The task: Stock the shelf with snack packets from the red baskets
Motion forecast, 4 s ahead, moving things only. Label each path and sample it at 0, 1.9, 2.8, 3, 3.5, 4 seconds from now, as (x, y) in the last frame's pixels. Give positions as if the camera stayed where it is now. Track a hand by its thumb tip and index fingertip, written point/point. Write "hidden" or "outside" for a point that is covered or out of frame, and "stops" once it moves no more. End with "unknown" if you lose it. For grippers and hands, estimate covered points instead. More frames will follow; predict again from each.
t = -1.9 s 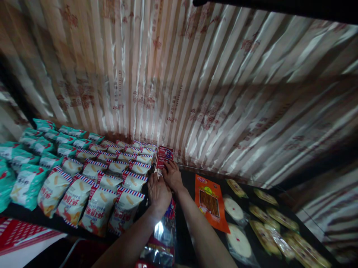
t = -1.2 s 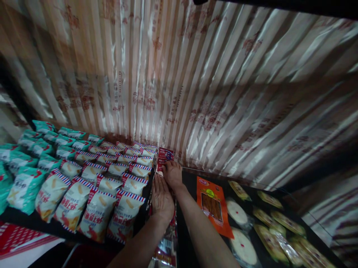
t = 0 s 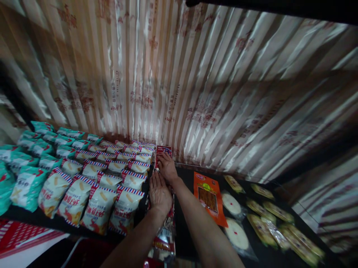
red and silver foil snack packet: hidden outside outside outside (178, 250) (168, 190)
left hand: (164, 186)/(160, 175) outside outside outside outside/(161, 248) (159, 211)/(163, 198)
right hand: (160, 162)/(158, 157) outside outside outside (192, 257)/(198, 228) (176, 192)/(173, 184)

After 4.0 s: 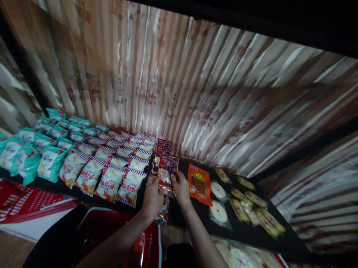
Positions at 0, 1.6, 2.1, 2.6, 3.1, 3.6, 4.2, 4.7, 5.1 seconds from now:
red and silver foil snack packet: (167, 174) (161, 166) stops
red and silver foil snack packet: hidden hidden outside outside (128, 262) (158, 266) (165, 194) (159, 191) (158, 190)
left hand: (159, 188)/(162, 178) outside (114, 265)/outside unknown
right hand: (173, 175)/(172, 170) (130, 263)/(126, 254) outside/(117, 265) outside/(114, 256) (135, 259)/(133, 255) (165, 260)/(161, 250) (175, 198)/(178, 188) (168, 193)/(168, 186) (161, 182)/(161, 174)

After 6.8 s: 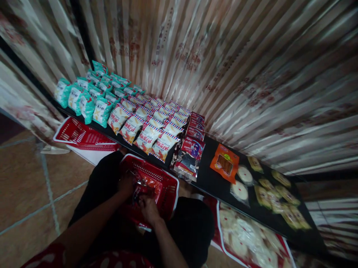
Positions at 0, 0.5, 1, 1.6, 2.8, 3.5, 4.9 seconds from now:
red and silver foil snack packet: (138, 193) (141, 197) (145, 198) (183, 199) (212, 126) (201, 120) (196, 131)
left hand: (131, 181)/(131, 175) (140, 192)/(138, 195) (149, 188)/(148, 196) (167, 202)/(167, 196) (210, 144)/(215, 137) (204, 134)/(204, 127) (210, 152)/(212, 149)
right hand: (142, 202)/(137, 200) (145, 204)/(142, 196) (150, 203)/(148, 192) (187, 209)/(185, 200) (218, 126)/(221, 124) unknown

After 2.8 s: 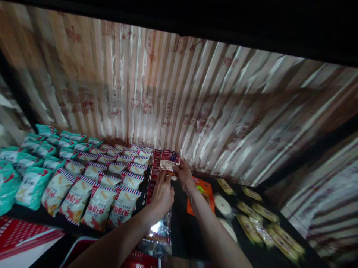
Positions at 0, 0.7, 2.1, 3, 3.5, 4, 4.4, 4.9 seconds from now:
red and silver foil snack packet: (169, 164) (160, 159) (159, 172) stops
left hand: (169, 188)/(173, 178) (165, 175)/(164, 166) (170, 200)/(173, 193) unknown

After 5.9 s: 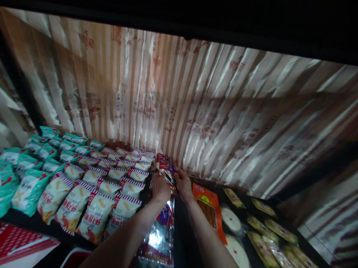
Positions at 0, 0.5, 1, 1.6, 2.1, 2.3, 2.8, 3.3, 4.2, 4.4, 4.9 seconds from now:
left hand: (163, 183)/(166, 177) (163, 180)/(163, 176) (166, 181)/(166, 174) (171, 187)/(167, 175) (171, 188)/(167, 176) (170, 188)/(167, 177) (168, 189)/(166, 177) (173, 188)/(169, 176) (173, 189)/(169, 176) (173, 190)/(169, 175) (168, 189)/(167, 178)
right hand: (176, 173)/(174, 169) (170, 172)/(169, 169) (168, 173)/(168, 169) (170, 172)/(169, 169) (170, 170)/(170, 165) (163, 166)/(165, 159) (156, 166)/(162, 161) (154, 164)/(159, 159) (158, 162)/(162, 162) (155, 162)/(161, 161) (154, 163)/(158, 160)

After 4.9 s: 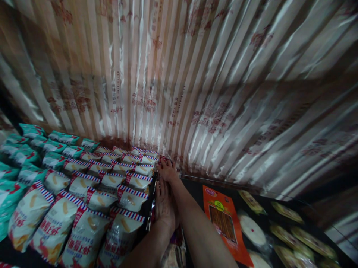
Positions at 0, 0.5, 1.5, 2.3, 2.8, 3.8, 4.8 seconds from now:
left hand: (175, 196)/(172, 181) (176, 199)/(173, 184) (177, 196)/(172, 181) (178, 193)/(173, 181) (178, 189)/(173, 181) (176, 190)/(173, 179) unknown
right hand: (157, 164)/(161, 160) (156, 164)/(161, 161) (183, 182)/(180, 176) (184, 213)/(180, 203) (183, 216)/(179, 218) (186, 212)/(183, 207) outside

